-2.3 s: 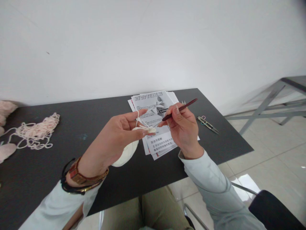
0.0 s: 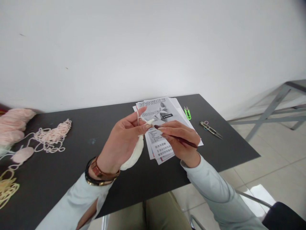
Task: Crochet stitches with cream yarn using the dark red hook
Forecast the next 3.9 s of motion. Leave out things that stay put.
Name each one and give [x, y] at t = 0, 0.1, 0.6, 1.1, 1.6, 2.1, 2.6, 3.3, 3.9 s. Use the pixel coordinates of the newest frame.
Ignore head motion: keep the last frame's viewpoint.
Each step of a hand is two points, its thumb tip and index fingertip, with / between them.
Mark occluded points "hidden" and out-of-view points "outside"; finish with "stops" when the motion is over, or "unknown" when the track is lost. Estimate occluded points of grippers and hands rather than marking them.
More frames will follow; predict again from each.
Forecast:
dark red crochet hook: [171, 136] [172, 138] [172, 143] [184, 136] [188, 126] [188, 128] [185, 125] [186, 141] [178, 142]
small cream crochet piece: [149, 123] [150, 123] [149, 124] [151, 124] [154, 134] [156, 139] [155, 139] [153, 128] [154, 126]
left hand: [151, 126]/[148, 108] [151, 126]/[151, 112] [153, 128]/[144, 104] [157, 126]/[153, 113] [160, 137]/[156, 115] [158, 142]/[161, 125] [158, 143]/[154, 143] [158, 129]/[150, 108] [157, 129]/[144, 101]
right hand: [163, 135]/[160, 131] [165, 138]/[160, 134] [161, 142]/[157, 134] [171, 134]/[170, 130] [181, 126]/[175, 129] [182, 128]/[178, 130] [181, 123]/[177, 126] [169, 138]/[169, 135] [166, 138]/[166, 134]

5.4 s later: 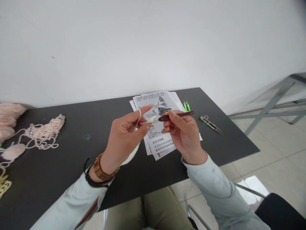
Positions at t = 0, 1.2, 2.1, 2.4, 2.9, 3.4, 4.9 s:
dark red crochet hook: [173, 116] [171, 118] [166, 117] [168, 116] [170, 115] [172, 113] [166, 137]
small cream crochet piece: [150, 121] [149, 123] [145, 122] [143, 124] [146, 122] [146, 120] [150, 122]
left hand: [153, 124]/[151, 107] [155, 125]/[150, 110] [144, 117]/[143, 105] [140, 122]/[143, 105] [145, 113]/[146, 107] [147, 119]/[141, 103] [151, 123]/[147, 104]
right hand: [169, 111]/[165, 114] [169, 113]/[164, 115] [161, 116]/[161, 115] [163, 115]/[164, 114] [165, 114]/[165, 113] [168, 113]/[167, 112] [161, 136]/[155, 132]

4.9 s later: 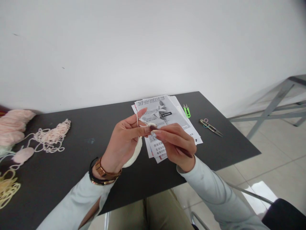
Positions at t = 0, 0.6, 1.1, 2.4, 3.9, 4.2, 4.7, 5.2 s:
dark red crochet hook: [166, 139] [172, 126] [176, 125] [173, 126] [177, 125] [177, 126] [167, 122] [165, 123]
small cream crochet piece: [151, 126] [149, 128] [146, 130] [150, 127] [147, 136] [147, 139] [148, 132] [153, 129]
left hand: [152, 127]/[148, 109] [151, 129]/[148, 109] [148, 131]/[150, 113] [155, 128]/[150, 113] [147, 138]/[153, 117] [146, 142]/[155, 122] [153, 135]/[154, 120] [156, 132]/[155, 116]
right hand: [161, 139]/[156, 134] [169, 125]/[169, 121] [172, 125]/[171, 121] [164, 123]/[164, 119] [175, 125]/[173, 122] [176, 125]/[175, 124] [166, 119]/[164, 120] [162, 119]/[160, 118]

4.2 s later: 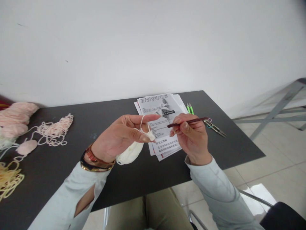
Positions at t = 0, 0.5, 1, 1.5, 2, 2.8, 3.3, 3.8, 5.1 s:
dark red crochet hook: [183, 123] [171, 119] [169, 120] [170, 122] [172, 122] [176, 121] [178, 124] [178, 121] [175, 128]
small cream crochet piece: [151, 135] [152, 129] [157, 125] [156, 128] [157, 126] [157, 126] [158, 128] [159, 125] [156, 131]
left hand: [150, 138]/[159, 118] [156, 132]/[158, 117] [160, 129]/[159, 113] [161, 127]/[158, 112] [161, 126]/[160, 112] [160, 123]/[159, 110] [164, 132]/[161, 110] [161, 128]/[159, 112] [158, 129]/[158, 114]
right hand: [181, 122]/[180, 121] [171, 116]/[168, 117] [167, 116]/[164, 115] [158, 124]/[161, 118] [160, 124]/[165, 119] [162, 123]/[168, 118] [163, 125]/[169, 121] [165, 124]/[172, 119] [160, 129]/[163, 126]

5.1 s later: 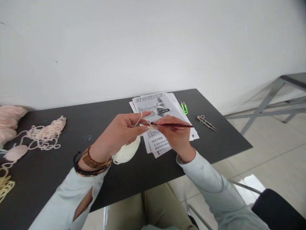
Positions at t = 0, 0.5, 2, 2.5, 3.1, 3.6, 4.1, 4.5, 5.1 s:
dark red crochet hook: [168, 125] [167, 124] [169, 115] [164, 130] [168, 117] [161, 131] [169, 118] [171, 119] [175, 120]
small cream crochet piece: [151, 128] [152, 130] [151, 122] [149, 123] [149, 118] [148, 123] [150, 124] [151, 132] [152, 138]
left hand: [153, 127]/[153, 112] [158, 129]/[152, 108] [155, 128]/[150, 104] [156, 125]/[146, 106] [151, 125]/[143, 97] [153, 122]/[146, 103] [150, 129]/[150, 102] [150, 136]/[157, 109] [150, 142]/[160, 116]
right hand: [155, 127]/[157, 124] [155, 126]/[157, 124] [166, 113]/[164, 113] [158, 128]/[155, 124] [165, 116]/[163, 113] [159, 131]/[152, 125] [169, 116]/[164, 114] [173, 115]/[166, 118] [177, 116]/[170, 122]

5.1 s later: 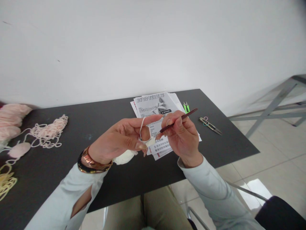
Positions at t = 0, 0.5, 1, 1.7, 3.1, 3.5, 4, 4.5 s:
dark red crochet hook: [175, 123] [180, 121] [193, 123] [167, 157] [159, 145] [174, 141] [186, 116] [166, 111]
small cream crochet piece: [151, 142] [150, 143] [152, 143] [147, 130] [144, 118] [147, 120] [147, 129] [147, 124]
left hand: [148, 146]/[160, 119] [147, 146]/[161, 120] [148, 147]/[163, 122] [152, 131]/[151, 109] [146, 119]/[146, 112] [147, 121]/[148, 111] [149, 133]/[154, 109] [150, 129]/[152, 107]
right hand: [178, 119]/[170, 125] [181, 118]/[174, 124] [182, 128]/[173, 130] [154, 148]/[151, 145] [155, 145]/[146, 137] [162, 136]/[157, 131] [177, 115]/[171, 119] [164, 104]/[161, 112]

